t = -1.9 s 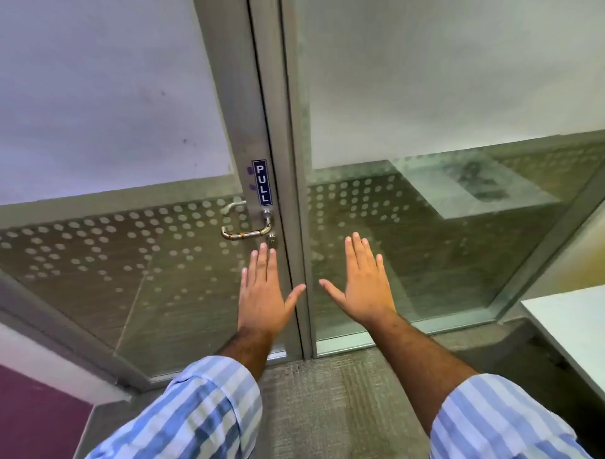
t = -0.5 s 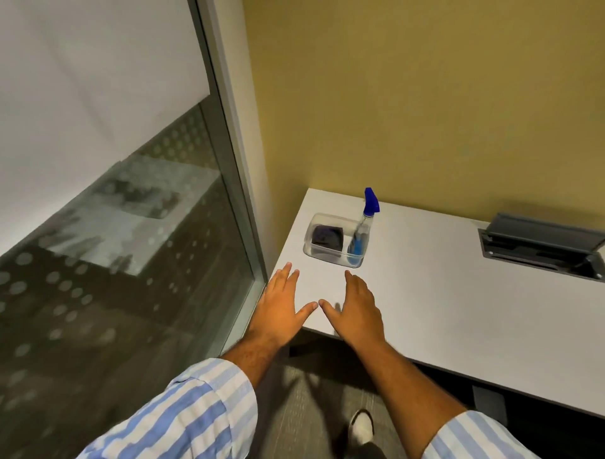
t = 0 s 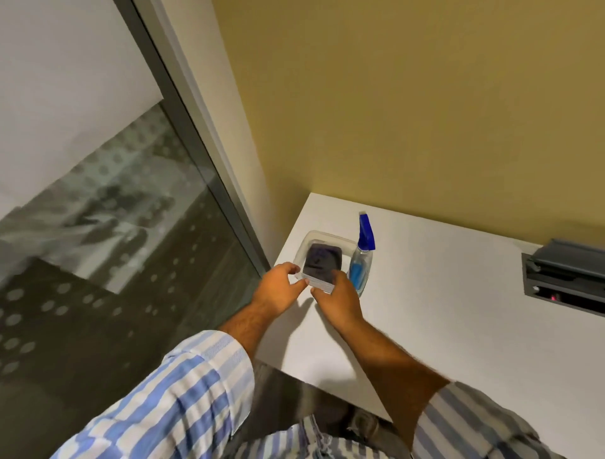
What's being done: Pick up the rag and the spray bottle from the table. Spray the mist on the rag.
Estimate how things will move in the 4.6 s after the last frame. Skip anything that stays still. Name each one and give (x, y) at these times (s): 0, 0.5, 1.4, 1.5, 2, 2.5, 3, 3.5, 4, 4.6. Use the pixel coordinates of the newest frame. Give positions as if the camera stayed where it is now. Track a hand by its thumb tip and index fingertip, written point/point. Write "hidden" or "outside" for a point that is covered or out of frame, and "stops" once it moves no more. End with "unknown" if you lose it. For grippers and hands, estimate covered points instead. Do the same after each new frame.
folded gray-purple rag: (322, 262) (325, 261) (326, 263) (326, 264) (321, 259) (309, 242) (300, 251) (293, 263) (295, 259) (290, 256)
spray bottle with blue trigger: (361, 259) (361, 259) (361, 259) (361, 259) (361, 259) (361, 259) (361, 259) (361, 259) (361, 259) (348, 239)
left hand: (307, 279)/(298, 269) (317, 260)/(314, 259) (316, 254)/(315, 258) (315, 253)/(315, 257) (314, 242)/(315, 239) (296, 237)/(289, 221) (289, 230)/(304, 235) (264, 249)/(292, 244) (276, 245)/(294, 244) (260, 239)/(283, 237)
right hand: (311, 283)/(327, 269) (319, 284)/(324, 274) (317, 271)/(330, 267) (315, 278)/(329, 271) (322, 256)/(320, 257) (315, 232)/(313, 233) (312, 231)/(305, 237) (317, 257)/(322, 257) (352, 263)/(369, 267) (336, 206)/(338, 196)

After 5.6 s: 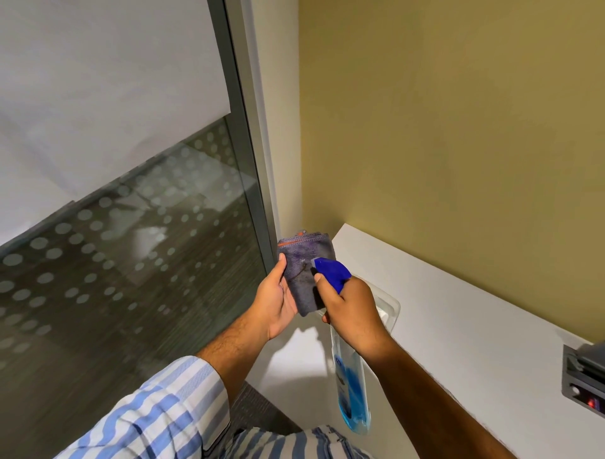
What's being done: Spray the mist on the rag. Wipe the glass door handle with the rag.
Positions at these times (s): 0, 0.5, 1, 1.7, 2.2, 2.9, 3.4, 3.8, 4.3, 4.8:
folded gray-purple rag: (307, 268) (309, 273) (311, 267) (316, 283) (306, 296) (258, 328) (180, 414) outside outside outside
spray bottle with blue trigger: (344, 345) (355, 355) (353, 355) (390, 299) (383, 298) (388, 318) (386, 317) (386, 317) (386, 317) hidden
left hand: (284, 257)/(310, 258) (286, 258)/(309, 258) (286, 252)/(309, 254) (286, 266)/(313, 267) (272, 282)/(300, 277) (217, 323)/(250, 308) (126, 413)/(171, 387) outside/(133, 454) outside outside
right hand: (321, 276)/(323, 286) (333, 286)/(338, 287) (330, 299)/(340, 291) (401, 268)/(403, 250) (379, 269)/(392, 256) (365, 341)/(395, 313) (358, 350)/(401, 333) (257, 444)/(275, 406) outside outside

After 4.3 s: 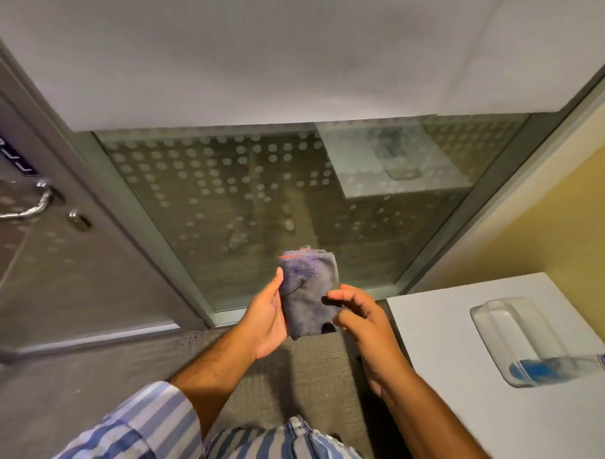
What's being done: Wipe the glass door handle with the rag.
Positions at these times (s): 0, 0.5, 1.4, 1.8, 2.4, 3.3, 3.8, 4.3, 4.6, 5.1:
folded gray-purple rag: (310, 292) (236, 339) outside outside outside outside outside outside (9, 217) (49, 219)
left hand: (281, 273)/(308, 280) (189, 334)/(227, 318) outside outside/(5, 339) outside outside outside outside outside outside
right hand: (336, 319)/(328, 298) (272, 360)/(255, 345) outside outside outside outside outside (18, 233)/outside (34, 223)/(5, 201) (50, 225)/(53, 203)

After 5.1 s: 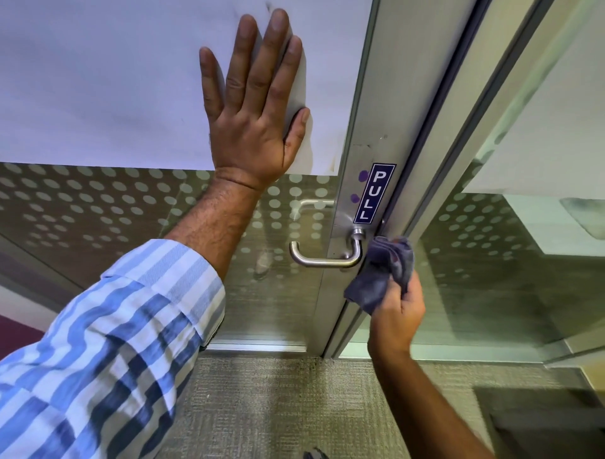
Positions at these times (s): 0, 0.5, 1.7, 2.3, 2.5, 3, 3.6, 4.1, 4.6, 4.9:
folded gray-purple rag: (381, 272) (342, 260) (314, 248) (343, 266) (390, 278) (434, 177) (346, 185) (344, 238) (378, 139) (344, 202)
left hand: (294, 98)/(272, 41) (297, 100)/(276, 42) (297, 100)/(277, 39) (296, 102)/(277, 38) (298, 102)/(277, 31) (296, 69)/outside (295, 72)/(256, 2) stops
right hand: (382, 279)/(387, 255) (324, 275)/(360, 255) (333, 304)/(319, 244) (360, 306)/(352, 264) (406, 273)/(394, 267) (414, 207)/(428, 165) (357, 217)/(353, 181) (367, 258)/(352, 231) (383, 190)/(386, 143) (350, 232)/(334, 199)

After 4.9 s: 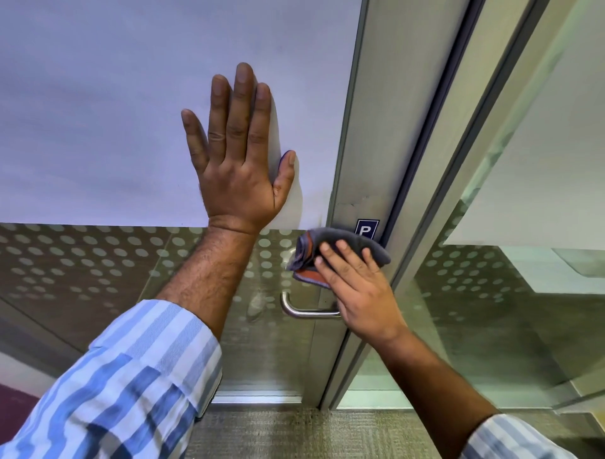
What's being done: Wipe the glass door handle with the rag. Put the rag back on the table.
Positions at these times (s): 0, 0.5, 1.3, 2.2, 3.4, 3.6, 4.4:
folded gray-purple rag: (333, 254) (334, 289) (432, 248) (392, 314) (260, 381) (288, 376) (504, 454)
left hand: (281, 143)/(246, 91) (280, 142)/(243, 87) (282, 144)/(247, 88) (283, 142)/(246, 88) (288, 156)/(256, 90) (287, 163)/(254, 88) (463, 430)/(474, 435)
right hand: (340, 282)/(322, 251) (341, 312)/(319, 292) (435, 274)/(462, 239) (411, 321)/(406, 296) (279, 361)/(268, 342) (315, 364)/(303, 344) (543, 450)/(511, 417)

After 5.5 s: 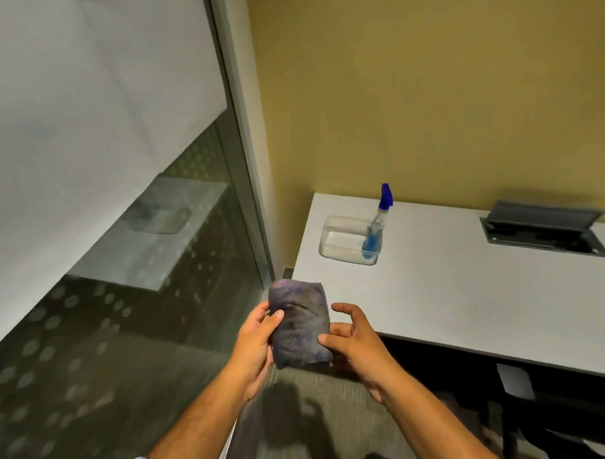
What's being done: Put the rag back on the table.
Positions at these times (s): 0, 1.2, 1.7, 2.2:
folded gray-purple rag: (300, 323) (348, 224) stops
left hand: (282, 309)/(285, 297) (336, 232)/(338, 224) (338, 227)/(333, 228) (340, 237)/(342, 235)
right hand: (320, 330)/(330, 305) (359, 223)/(353, 222) (352, 240)/(353, 239) (351, 239)/(349, 241)

